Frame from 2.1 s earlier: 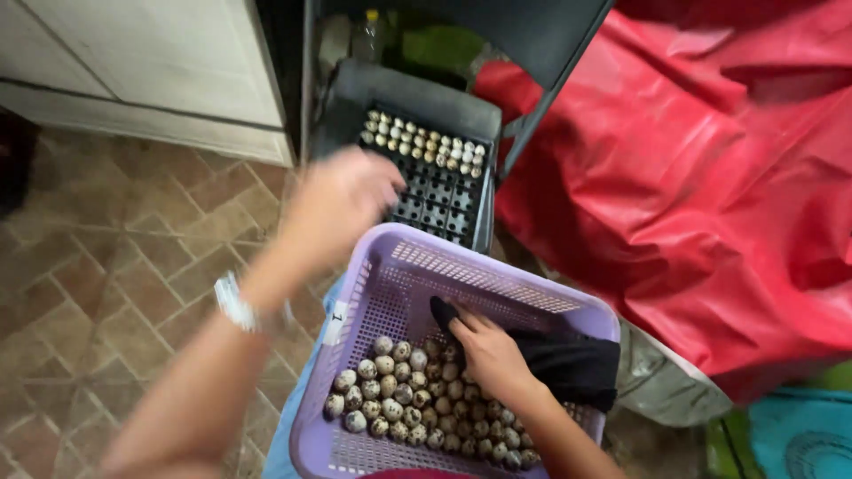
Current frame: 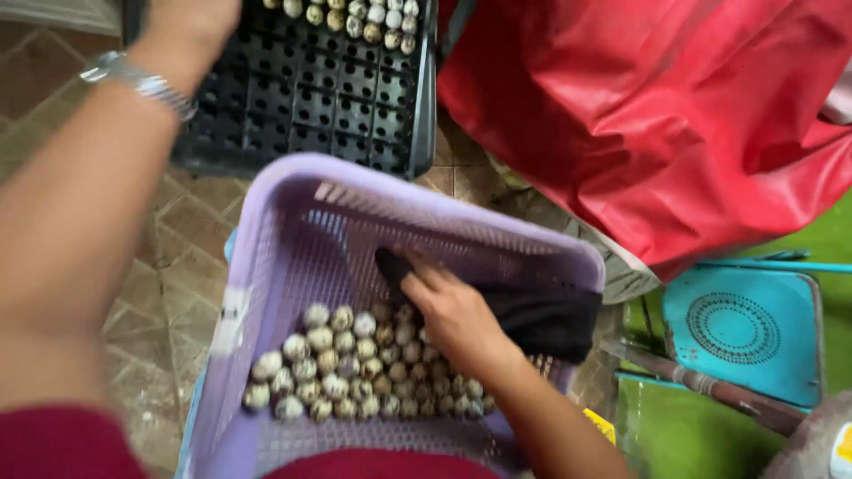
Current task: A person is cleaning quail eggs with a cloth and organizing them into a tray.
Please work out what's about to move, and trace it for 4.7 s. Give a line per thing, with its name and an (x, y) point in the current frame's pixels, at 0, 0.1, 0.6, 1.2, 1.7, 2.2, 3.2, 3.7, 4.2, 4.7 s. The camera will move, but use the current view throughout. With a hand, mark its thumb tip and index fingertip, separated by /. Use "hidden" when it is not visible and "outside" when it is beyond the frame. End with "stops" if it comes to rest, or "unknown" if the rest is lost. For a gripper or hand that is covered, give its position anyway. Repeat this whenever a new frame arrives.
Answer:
black cloth: (519, 314) (530, 324) (545, 357) (533, 339) (529, 336) (526, 336) (538, 351) (532, 336) stops
speckled quail egg: hidden hidden (434, 291) (409, 275) (414, 284) hidden hidden (419, 273) (416, 276) (413, 279)
speckled quail egg: hidden hidden (409, 319) (373, 293) (382, 299) (374, 294) (390, 305) (377, 289) hidden hidden
right hand: (416, 290)/(396, 280) (416, 297)/(397, 283) (443, 305)/(441, 290) (435, 305)/(428, 291) (424, 309)/(423, 285) (415, 317)/(420, 289) (425, 312)/(438, 284) (435, 310)/(435, 278) (433, 316)/(430, 285) (438, 315)/(430, 292)

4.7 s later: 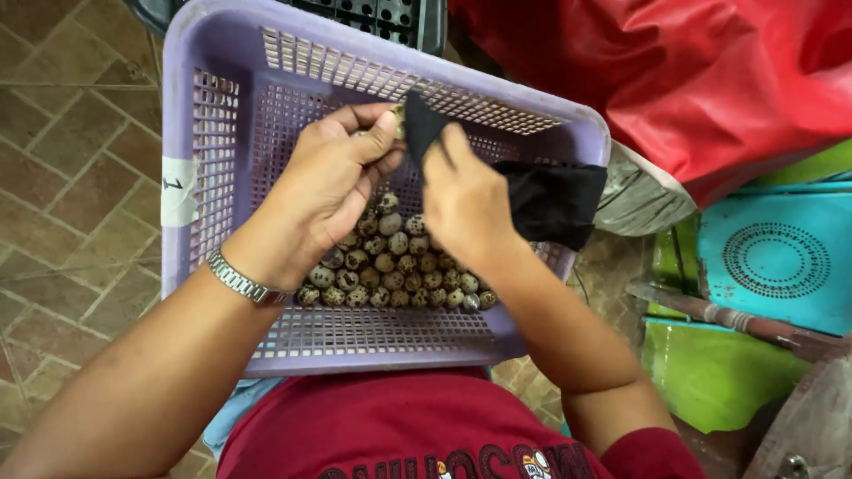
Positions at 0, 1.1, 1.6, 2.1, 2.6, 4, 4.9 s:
black cloth: (526, 196) (543, 199) (547, 196) (551, 198) (556, 196) (549, 191) (549, 190)
speckled quail egg: hidden hidden (371, 142) (410, 145) (406, 144) (415, 139) hidden
left hand: (391, 116)/(397, 112) (420, 205)/(427, 207) (395, 156)/(404, 127) (421, 167)/(418, 132) (414, 163)/(414, 134) (420, 155)/(413, 112) (408, 160)/(397, 121)
right hand: (429, 174)/(420, 148) (454, 157)/(446, 124) (443, 155)/(457, 140) (455, 143)/(464, 138) (451, 140)/(461, 134) (455, 153)/(445, 140) (434, 178)/(435, 171)

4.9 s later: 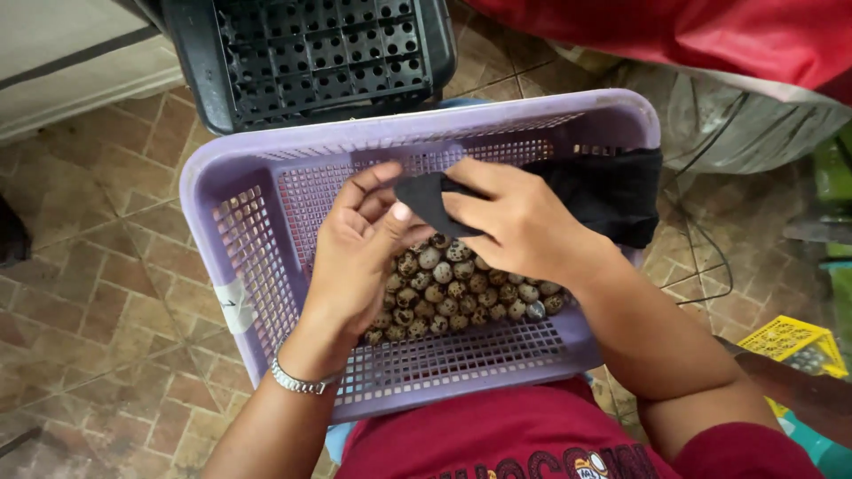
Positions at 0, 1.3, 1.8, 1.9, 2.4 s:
black cloth: (566, 194) (574, 202) (584, 190) (576, 185) (550, 167)
left hand: (410, 207)/(398, 169) (475, 251)/(479, 232) (452, 250)/(477, 236) (451, 251)/(478, 238) outside
right hand: (441, 215)/(441, 207) (540, 179)/(553, 184) (563, 170)/(588, 175) (558, 167)/(581, 166) (543, 150)/(543, 99)

